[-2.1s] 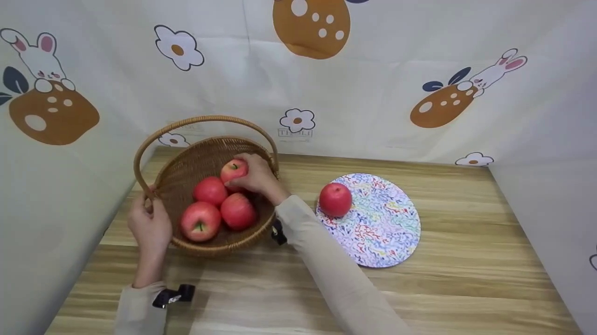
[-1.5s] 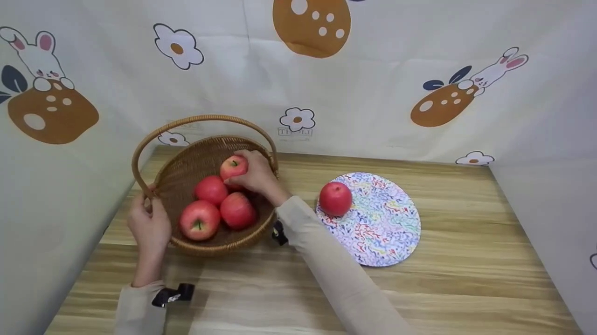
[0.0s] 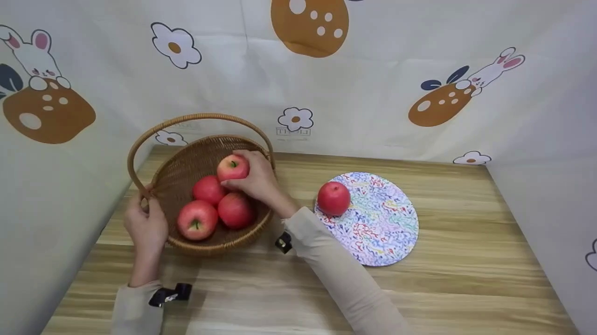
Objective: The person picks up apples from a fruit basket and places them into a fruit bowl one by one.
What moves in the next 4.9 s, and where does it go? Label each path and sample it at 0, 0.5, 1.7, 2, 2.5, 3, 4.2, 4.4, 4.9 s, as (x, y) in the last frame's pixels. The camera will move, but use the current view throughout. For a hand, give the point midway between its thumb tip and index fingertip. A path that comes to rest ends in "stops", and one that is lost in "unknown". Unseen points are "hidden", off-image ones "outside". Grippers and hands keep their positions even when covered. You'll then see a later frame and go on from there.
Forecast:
red-yellow apple: (233, 169) (233, 172) (235, 177) (238, 179) (240, 183) (243, 186) (251, 192) (254, 193) (264, 194)
right hand: (225, 170) (223, 173) (225, 177) (227, 179) (229, 183) (232, 186) (240, 192) (243, 192) (253, 195)

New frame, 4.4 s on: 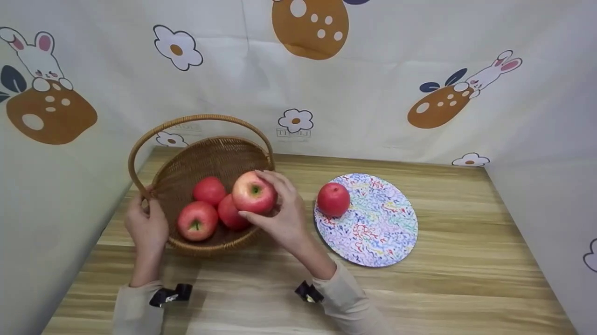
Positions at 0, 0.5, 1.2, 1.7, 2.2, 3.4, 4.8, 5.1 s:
red-yellow apple: (255, 194) (264, 194) (281, 197) (290, 200) (303, 203) (327, 208) (342, 224) (343, 227)
right hand: (244, 193) (253, 195) (272, 196) (280, 200) (295, 203) (319, 207) (334, 227) (336, 229)

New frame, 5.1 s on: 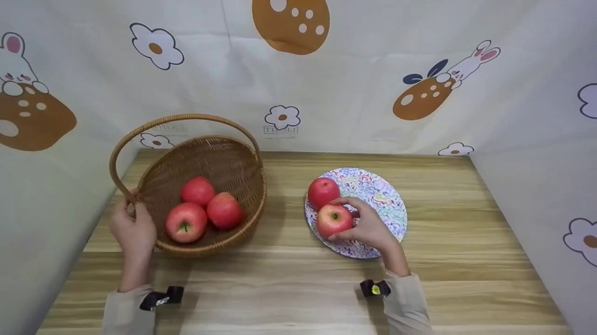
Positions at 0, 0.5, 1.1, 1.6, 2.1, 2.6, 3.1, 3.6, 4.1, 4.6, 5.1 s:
right hand: (327, 224) (328, 225) (329, 223) (333, 216) (332, 203) (326, 199) (317, 201) (306, 203) (290, 201) (277, 200) (268, 198)

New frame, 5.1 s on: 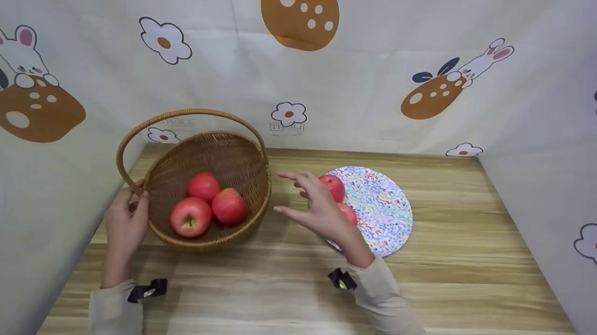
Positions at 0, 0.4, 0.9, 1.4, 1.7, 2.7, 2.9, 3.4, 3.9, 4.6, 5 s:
right hand: (273, 195) (260, 191) (242, 188) (224, 192) (217, 196) (201, 206) (198, 208) (194, 213) (190, 218) (182, 220) (181, 221)

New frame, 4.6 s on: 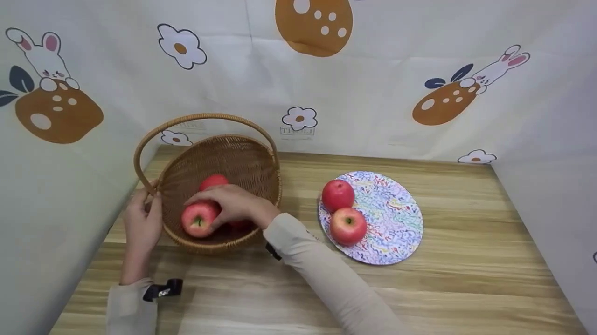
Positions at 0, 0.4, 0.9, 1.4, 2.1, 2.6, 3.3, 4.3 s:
red-yellow apple: (201, 219) (200, 218) (201, 216) (202, 212) (204, 207) (205, 205) (208, 203) (210, 205)
right hand: (193, 222) (192, 222) (193, 219) (193, 215) (197, 208) stops

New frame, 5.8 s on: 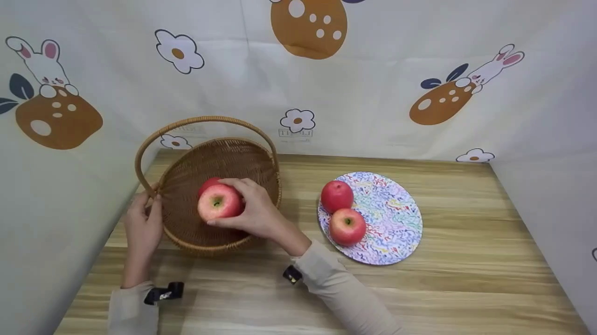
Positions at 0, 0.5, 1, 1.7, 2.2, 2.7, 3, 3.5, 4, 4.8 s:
red-yellow apple: (220, 205) (222, 204) (226, 204) (231, 205) (237, 205) (242, 206) (244, 206) (247, 206) (251, 206) (256, 205)
right hand: (210, 206) (213, 205) (217, 204) (223, 204) (228, 205) (234, 205) (237, 205) (239, 206) (242, 206) (249, 205)

